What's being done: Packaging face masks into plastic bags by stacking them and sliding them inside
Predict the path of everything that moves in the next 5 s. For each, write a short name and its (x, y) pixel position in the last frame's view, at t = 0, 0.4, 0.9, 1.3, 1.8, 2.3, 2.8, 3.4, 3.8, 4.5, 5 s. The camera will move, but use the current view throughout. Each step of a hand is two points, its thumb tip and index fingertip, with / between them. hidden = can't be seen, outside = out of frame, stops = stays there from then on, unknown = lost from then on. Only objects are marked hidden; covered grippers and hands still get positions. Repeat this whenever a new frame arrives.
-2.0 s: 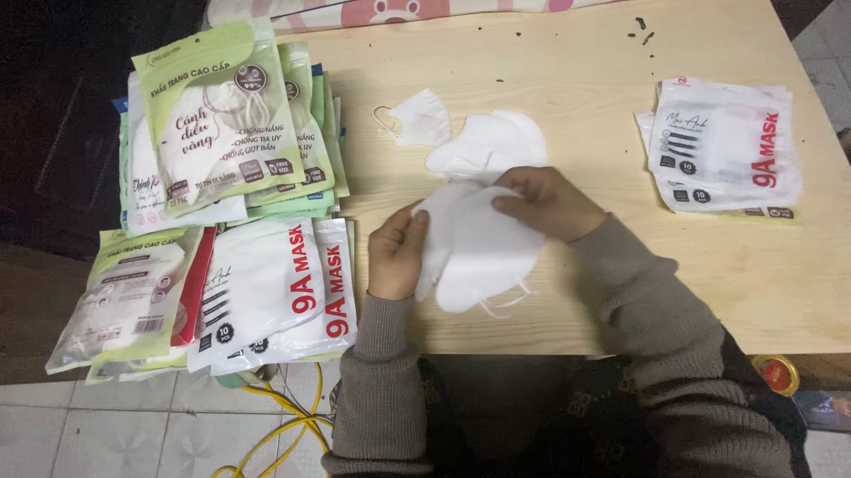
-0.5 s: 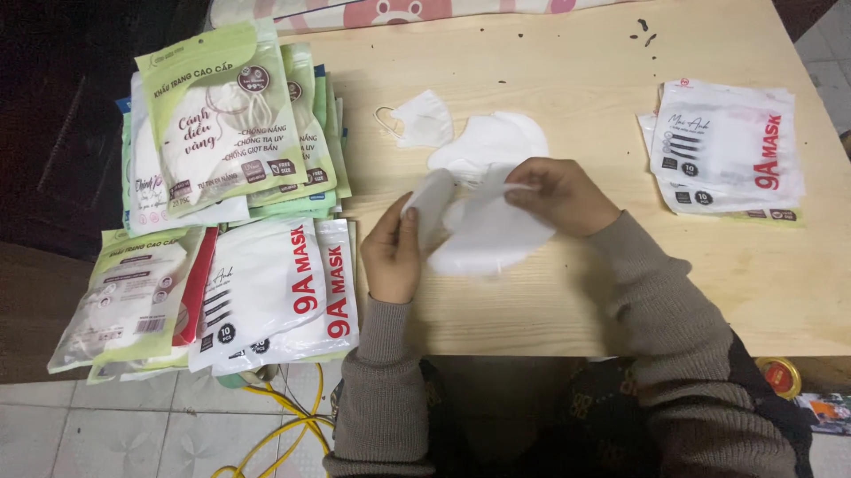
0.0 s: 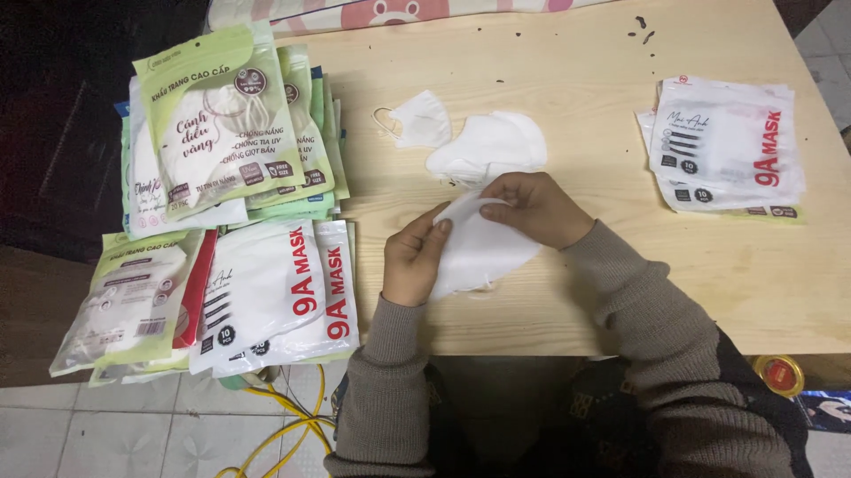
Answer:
stack of white face masks: (468, 246) (411, 209) (414, 211) (441, 222) (474, 247) (413, 214) (412, 211) (466, 243) (459, 235) (415, 214) (418, 211)
white folded face mask: hidden (491, 204) (489, 208) (479, 245) (486, 250) hidden hidden hidden hidden hidden hidden
white folded face mask: hidden hidden hidden hidden hidden (494, 205) (496, 202) (479, 244) hidden hidden hidden
left hand: (447, 221)/(448, 204) (385, 210)/(384, 194) (386, 210)/(386, 192) (414, 216)/(416, 202) (451, 225)/(452, 207) (388, 212)/(385, 195) (389, 211)/(386, 194) (434, 219)/(435, 202) (418, 213)/(418, 199) (386, 211)/(384, 195) (393, 210)/(386, 195)
right hand: (485, 212)/(480, 204) (512, 189)/(525, 155) (517, 184)/(518, 174) (495, 209)/(490, 198) (484, 221)/(478, 214) (517, 198)/(530, 165) (527, 167)/(525, 163) (485, 213)/(481, 202) (487, 195)/(485, 186) (521, 194)/(524, 179) (528, 174)/(523, 163)

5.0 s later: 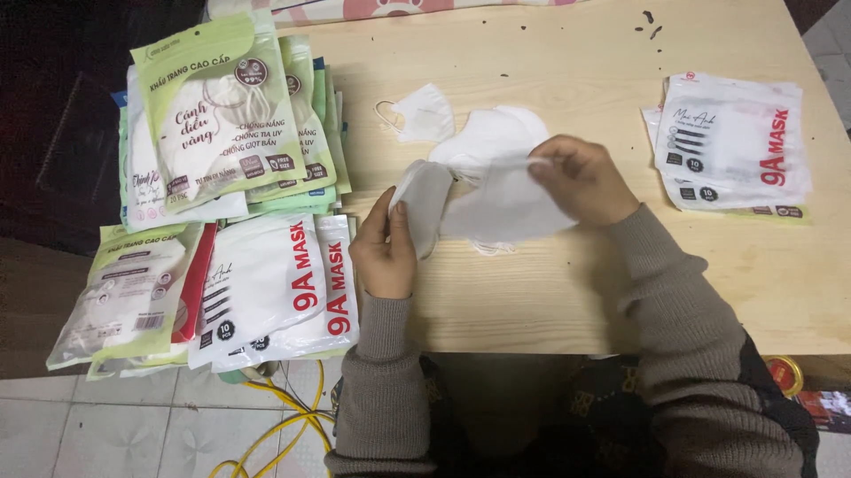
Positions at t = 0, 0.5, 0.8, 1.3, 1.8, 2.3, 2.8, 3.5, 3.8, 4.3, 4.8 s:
stack of white face masks: (423, 207) (471, 243) (474, 245) (420, 210) (420, 211) (471, 243) (451, 230) (418, 215) (419, 216) (449, 238) (470, 248)
white folded face mask: (508, 203) (481, 243) (482, 245) hidden hidden hidden hidden hidden hidden hidden hidden
white folded face mask: hidden hidden hidden (498, 203) (501, 201) (484, 245) hidden hidden hidden hidden hidden
white folded face mask: hidden hidden hidden hidden hidden hidden hidden (493, 207) (493, 207) (495, 264) (476, 250)
left hand: (397, 206)/(390, 191) (438, 217)/(441, 201) (444, 217)/(448, 203) (399, 210)/(394, 192) (395, 208)/(391, 192) (437, 218)/(436, 201) (421, 213)/(415, 195) (395, 208)/(386, 191) (396, 210)/(388, 192) (435, 219)/(431, 201) (443, 223)/(443, 206)
right hand: (534, 171)/(529, 160) (488, 205)/(484, 196) (483, 209)/(479, 198) (520, 179)/(528, 162) (531, 166)/(533, 162) (494, 213)/(487, 202) (494, 192)/(491, 184) (521, 203)/(528, 170) (528, 185)/(529, 182) (499, 216)/(489, 209) (482, 205)/(486, 194)

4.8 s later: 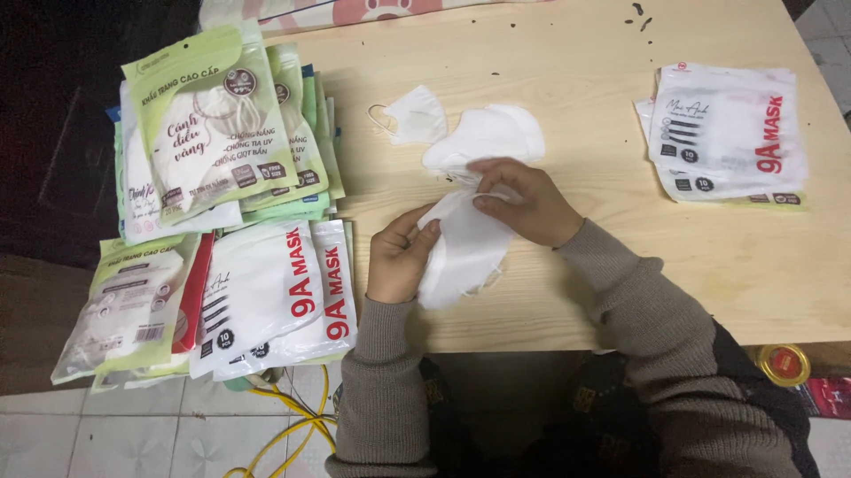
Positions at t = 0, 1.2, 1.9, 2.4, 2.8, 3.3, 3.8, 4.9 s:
stack of white face masks: (464, 246) (437, 218) (454, 223) (461, 222) (475, 247) (480, 242) (497, 199) (450, 245)
left hand: (436, 222)/(435, 205) (410, 210)/(399, 198) (429, 214)/(452, 194) (414, 208)/(464, 182) (474, 207)/(488, 204) (475, 236)/(468, 214) (449, 215)/(421, 185) (416, 202)/(434, 207)
right hand: (474, 202)/(477, 191) (532, 164)/(541, 119) (478, 244)/(474, 212) (479, 239)/(478, 217) (504, 221)/(486, 213) (503, 228)/(516, 165) (506, 219)/(511, 195) (495, 239)/(479, 217)

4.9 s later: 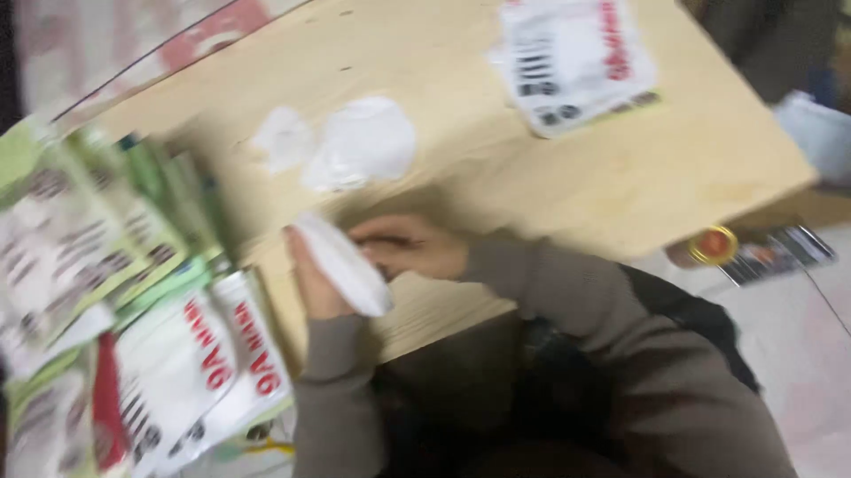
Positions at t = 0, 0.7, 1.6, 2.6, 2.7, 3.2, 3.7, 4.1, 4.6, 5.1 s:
left hand: (282, 239)/(316, 232) (288, 237)/(336, 221) (299, 224)/(350, 214) (302, 226)/(348, 210) (301, 226)/(346, 209) (305, 225)/(346, 203) (302, 227)/(342, 204) (304, 225)/(339, 200) stops
right hand: (366, 250)/(347, 233) (365, 246)/(346, 219) (371, 277)/(352, 247) (367, 255)/(342, 234) (366, 255)/(344, 247) (355, 248)/(331, 230) (358, 273)/(340, 250) (360, 257)/(338, 251) (359, 267)/(340, 250) (359, 272)/(340, 250)

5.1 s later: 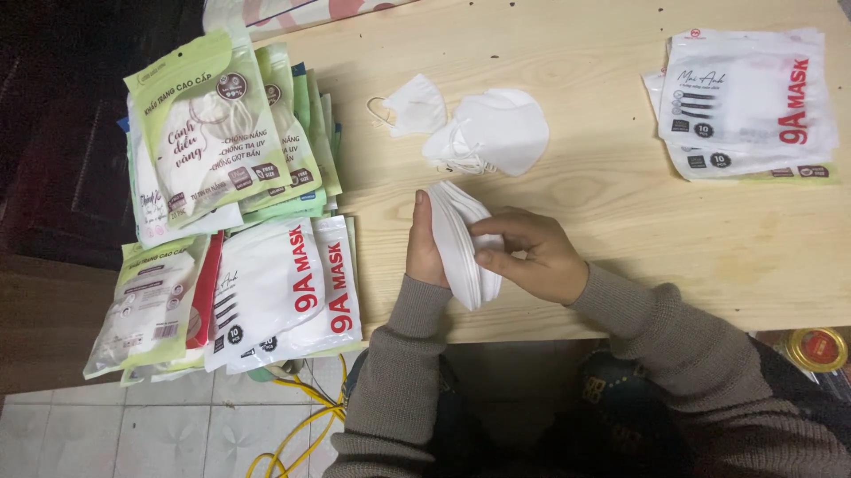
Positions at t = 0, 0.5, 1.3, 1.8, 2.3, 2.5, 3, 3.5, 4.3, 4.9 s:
stack of white face masks: (464, 244) (464, 243) (465, 242) (464, 241) (464, 241) (466, 239) (488, 188) (464, 195) (457, 189) (403, 181)
9A MASK plastic bag: (747, 97) (747, 97) (747, 97) (747, 97) (747, 97) (747, 97) (747, 97) (747, 97) (747, 100) (697, 146)
left hand: (428, 193)/(458, 178) (432, 192)/(463, 176) (427, 193)/(457, 180) (430, 191)/(461, 179) (427, 185)/(459, 186) (429, 189)/(450, 198) (442, 198)/(428, 202) (478, 216)/(466, 198) (467, 216)/(453, 201) (424, 205)/(405, 192)
right hand: (478, 250)/(468, 223) (490, 231)/(468, 212) (483, 239)/(465, 220) (485, 233)/(463, 214) (480, 241)/(466, 223) (480, 244)/(467, 205) (520, 196)/(531, 158) (514, 224)/(517, 207) (719, 152)/(715, 138) (648, 162)/(648, 159)

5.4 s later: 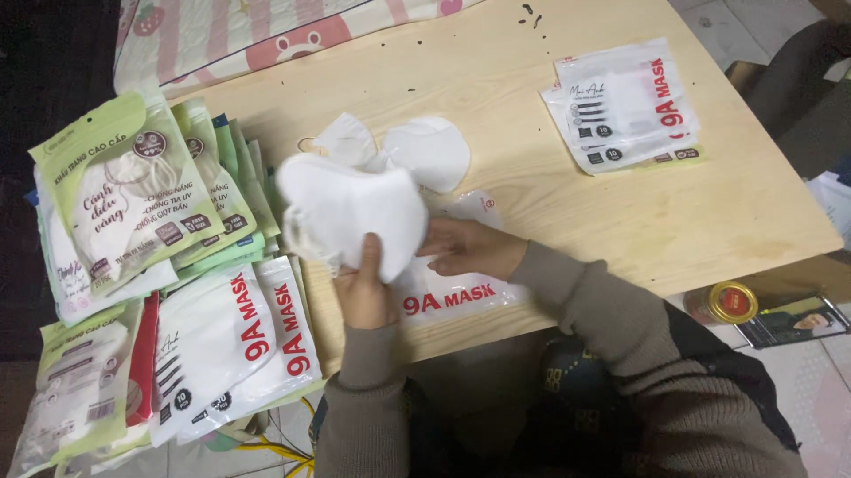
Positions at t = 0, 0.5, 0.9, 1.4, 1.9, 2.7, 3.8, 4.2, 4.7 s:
stack of white face masks: (352, 215) (501, 199) (552, 212) (509, 259) (510, 262) (481, 253) (446, 259) stops
9A MASK plastic bag: (459, 259) (446, 261) (441, 257) (431, 263) (416, 259) (422, 258) (435, 266) stops
left hand: (370, 228)/(360, 215) (496, 275)/(477, 246) (503, 287)/(480, 254) (501, 279)/(469, 258) (443, 270)/(439, 271) (452, 269)/(450, 268) (485, 283)/(478, 276) (495, 291)/(483, 285) (496, 340)/(492, 307)
right hand: (428, 265)/(406, 225) (513, 203)/(513, 182) (575, 214)/(567, 185) (530, 252)/(513, 229) (526, 248)/(507, 227) (491, 252)/(491, 226) (475, 285)/(461, 276) (493, 244)/(498, 245) (497, 246)/(485, 245)

